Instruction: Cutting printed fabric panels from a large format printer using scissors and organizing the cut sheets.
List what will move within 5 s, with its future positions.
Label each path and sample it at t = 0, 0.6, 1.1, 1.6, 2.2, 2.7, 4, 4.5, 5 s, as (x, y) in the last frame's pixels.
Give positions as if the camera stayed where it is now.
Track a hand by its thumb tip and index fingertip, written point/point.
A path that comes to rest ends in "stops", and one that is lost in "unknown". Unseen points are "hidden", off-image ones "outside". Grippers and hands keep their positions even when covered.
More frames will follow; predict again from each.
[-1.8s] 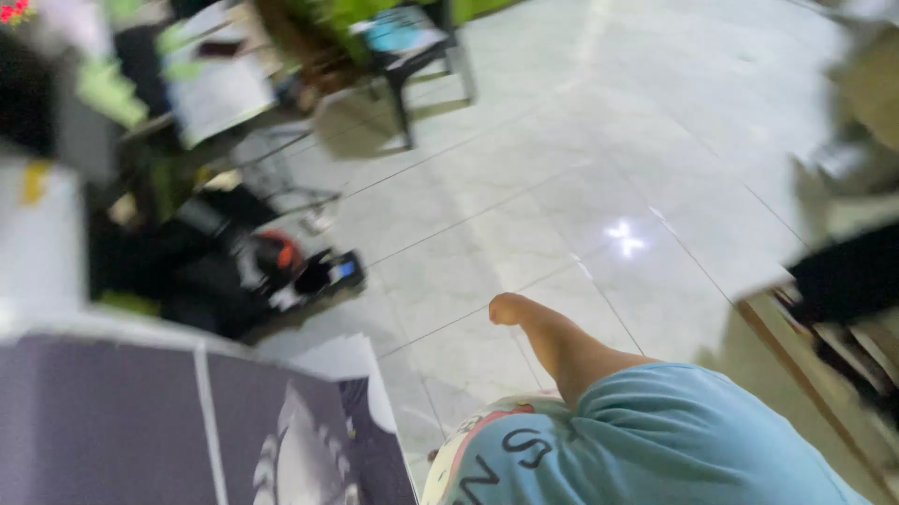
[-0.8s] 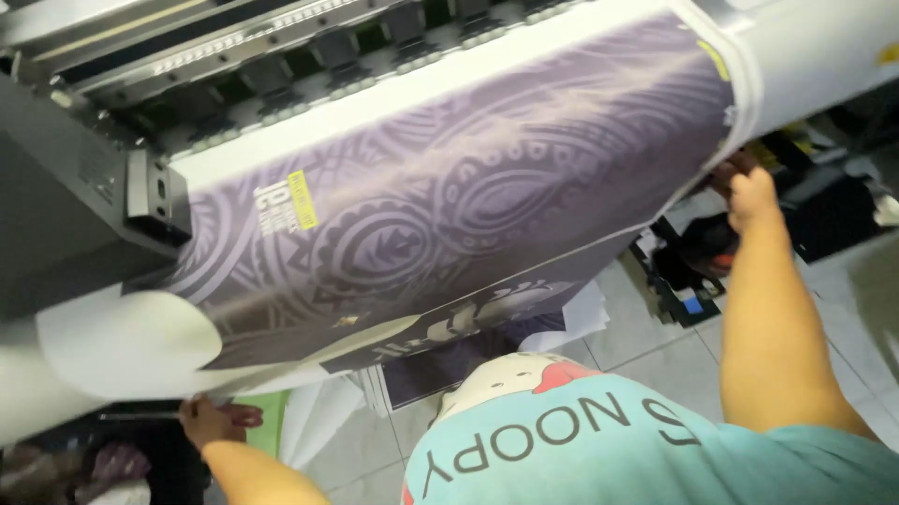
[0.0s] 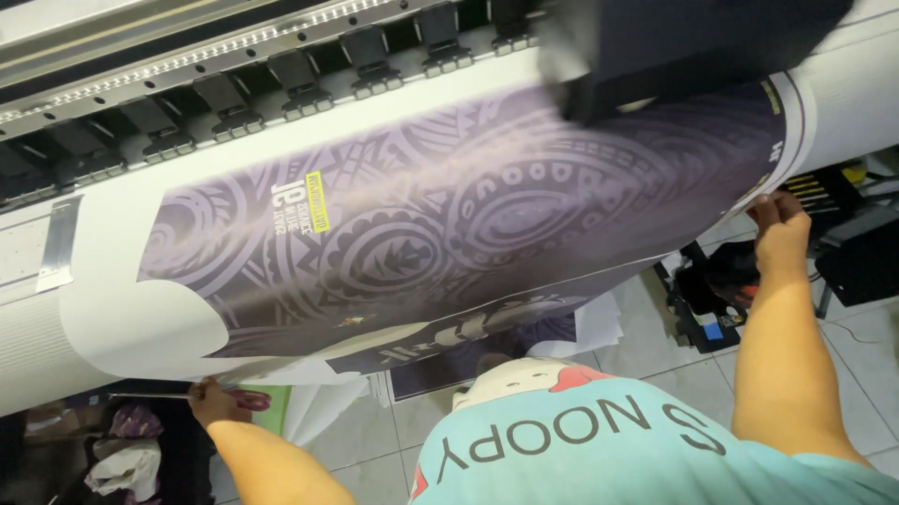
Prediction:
pink-handled scissors: (218, 398) (223, 398) (210, 395) (222, 397) (225, 399) (233, 396) (195, 394) (191, 384) (193, 382)
printed panel with shield emblem: (471, 332) (456, 330) (435, 339) (460, 331) (453, 330) (465, 324) (455, 324) (428, 345) (440, 324)
long purple patterned printed sheet: (449, 231) (451, 229) (444, 233) (467, 218) (450, 231) (453, 223) (462, 209) (447, 210) (438, 205)
left hand: (201, 374)/(193, 377) (209, 376)/(205, 372) (210, 371)/(214, 373) (207, 379)/(209, 378) (205, 380)/(203, 379) (211, 376)/(209, 377) (178, 369)/(187, 356) (182, 361)/(186, 365) (187, 365)/(188, 361)

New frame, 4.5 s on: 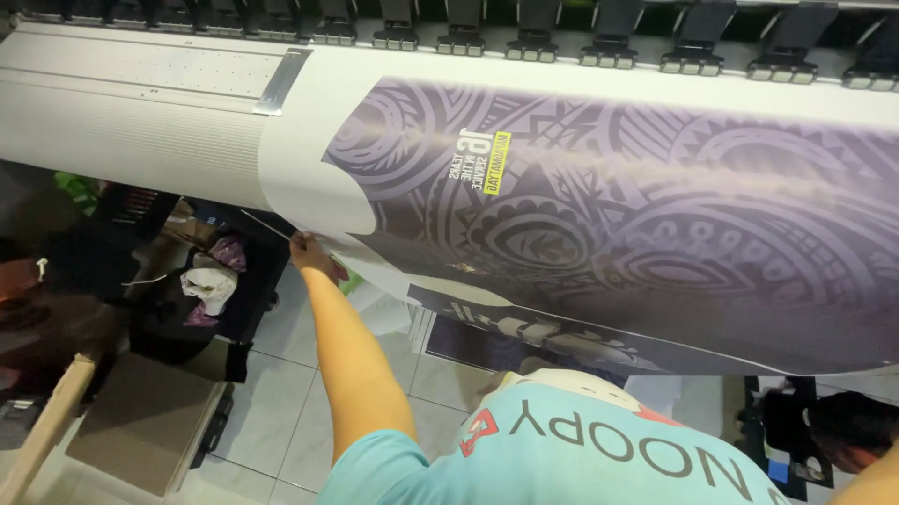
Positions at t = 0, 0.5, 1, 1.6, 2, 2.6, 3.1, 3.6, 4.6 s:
pink-handled scissors: (309, 251) (310, 250) (315, 259) (313, 267) (305, 257) (323, 259) (332, 262) (331, 260) (338, 265)
printed panel with shield emblem: (527, 331) (536, 327) (546, 331) (535, 323) (548, 324) (552, 322) (538, 323) (543, 322) (568, 333)
long purple patterned printed sheet: (611, 217) (599, 212) (614, 227) (578, 254) (581, 257) (602, 228) (601, 229) (620, 219) (624, 232)
left hand: (311, 229)/(311, 233) (312, 234)/(313, 231) (307, 236)/(306, 234) (302, 236)/(287, 235) (323, 257)/(303, 225) (321, 234)/(316, 232) (325, 238)/(322, 239) stops

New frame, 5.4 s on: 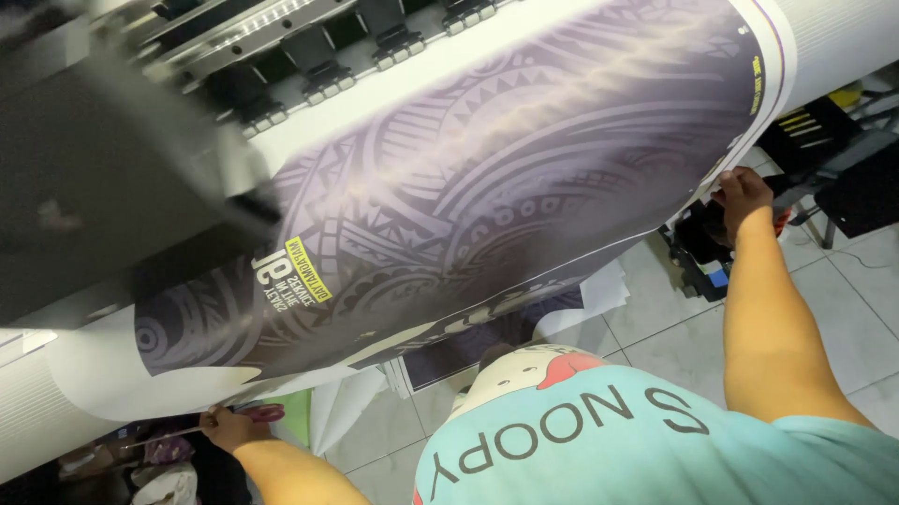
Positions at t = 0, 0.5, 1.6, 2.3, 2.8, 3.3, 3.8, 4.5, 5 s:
pink-handled scissors: (236, 417) (237, 418) hidden (657, 365) (748, 227) (685, 209) (682, 215) (651, 239) (623, 261)
printed panel with shield emblem: (485, 309) (483, 318) (472, 320) (513, 320) (513, 320) (513, 320) (548, 295) (551, 308) (544, 322)
long purple patterned printed sheet: (464, 210) (465, 208) (470, 197) (521, 114) stops
right hand: (726, 171)/(726, 178) (723, 172)/(725, 177) (717, 182)/(720, 180) (701, 341)/(685, 341) (770, 233)/(746, 221) (717, 213)/(700, 196) (710, 219)/(703, 208) (678, 237)/(671, 229) (649, 265)/(644, 256)

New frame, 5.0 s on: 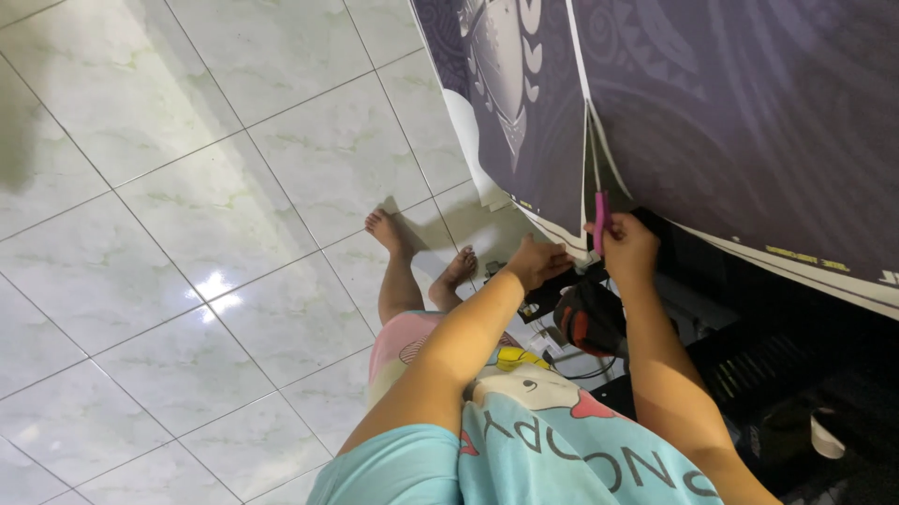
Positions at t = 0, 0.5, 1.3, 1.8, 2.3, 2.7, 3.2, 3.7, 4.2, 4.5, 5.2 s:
pink-handled scissors: (598, 194) (582, 150) (551, 90) (528, 33) outside outside outside outside outside outside outside
printed panel with shield emblem: (508, 84) (498, 67) (462, 11) (427, 2) (391, 13) outside outside outside outside outside outside
left hand: (564, 244)/(529, 238) (534, 258)/(504, 245) (432, 254)/(408, 238) (373, 240)/(354, 222) (331, 241)/(309, 224) (303, 249)/(280, 237) (241, 230)/(220, 220) (174, 235)/(162, 221) (135, 226)/(130, 208) (125, 234)/(125, 213) (122, 248)/(123, 227)
right hand: (592, 224)/(602, 219) (561, 182)/(582, 180) (535, 119)/(558, 121) (522, 73)/(537, 69) outside/(506, 9) outside outside outside outside outside outside

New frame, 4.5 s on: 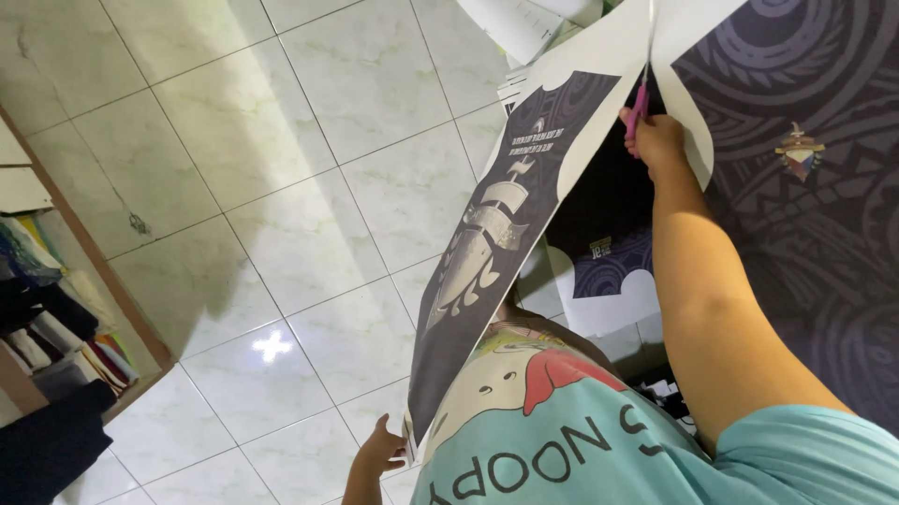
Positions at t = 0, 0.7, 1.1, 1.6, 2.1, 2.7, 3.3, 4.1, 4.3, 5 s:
pink-handled scissors: (643, 87) (624, 53) (624, 201) (647, 425) (727, 478) (560, 426) (542, 356) (570, 351) (563, 335) (516, 230)
printed panel with shield emblem: (492, 231) (472, 218) (515, 264) (705, 330) (862, 277) (733, 264) (673, 235) (667, 235) (711, 276) (711, 276)
left hand: (404, 447)/(386, 415) (395, 452)/(378, 421) (323, 449)/(320, 437) (370, 208)/(363, 172) (664, 56)/(665, 14) (493, 115)/(501, 113) (505, 123)/(512, 110) (539, 127)/(539, 106) (545, 209)/(547, 197) (549, 210)/(555, 215)
right hand: (622, 111)/(624, 132) (594, 86)/(609, 100) (603, 218)/(617, 227) (613, 413)/(613, 407) (729, 470)/(729, 468) (558, 410)/(562, 411) (539, 337)/(536, 344) (562, 334)/(556, 342) (548, 288)/(553, 292) (777, 479)/(778, 474)

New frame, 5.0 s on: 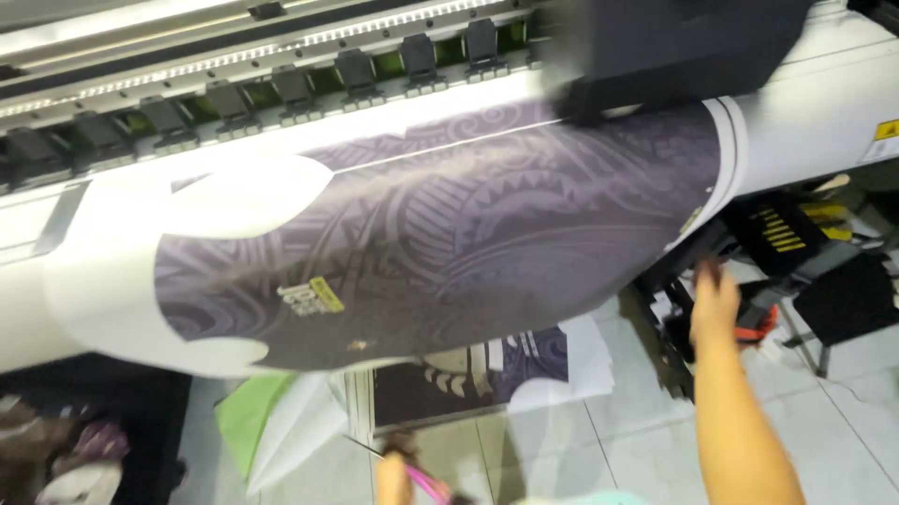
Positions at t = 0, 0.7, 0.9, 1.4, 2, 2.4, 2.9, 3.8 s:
pink-handled scissors: (414, 474) (211, 357) (171, 300) (149, 293) (154, 302) (145, 306) (146, 313) (150, 312)
long purple patterned printed sheet: (442, 238) (492, 170) (493, 173) (496, 188) (489, 177) (483, 201) (487, 200) (487, 194)
left hand: (406, 435)/(413, 429) (197, 347)/(188, 325) (126, 265)/(124, 247) (123, 268)/(127, 269) (118, 263)/(115, 260) (128, 275)/(132, 276) (130, 276)/(126, 278) (134, 280)/(135, 286)
right hand: (700, 275)/(699, 268) (803, 161)/(806, 166) (812, 161)/(814, 166) (813, 160)/(813, 154) (809, 174)/(809, 175) (816, 170)/(813, 173) (810, 175)/(813, 181) (811, 177)/(812, 183)

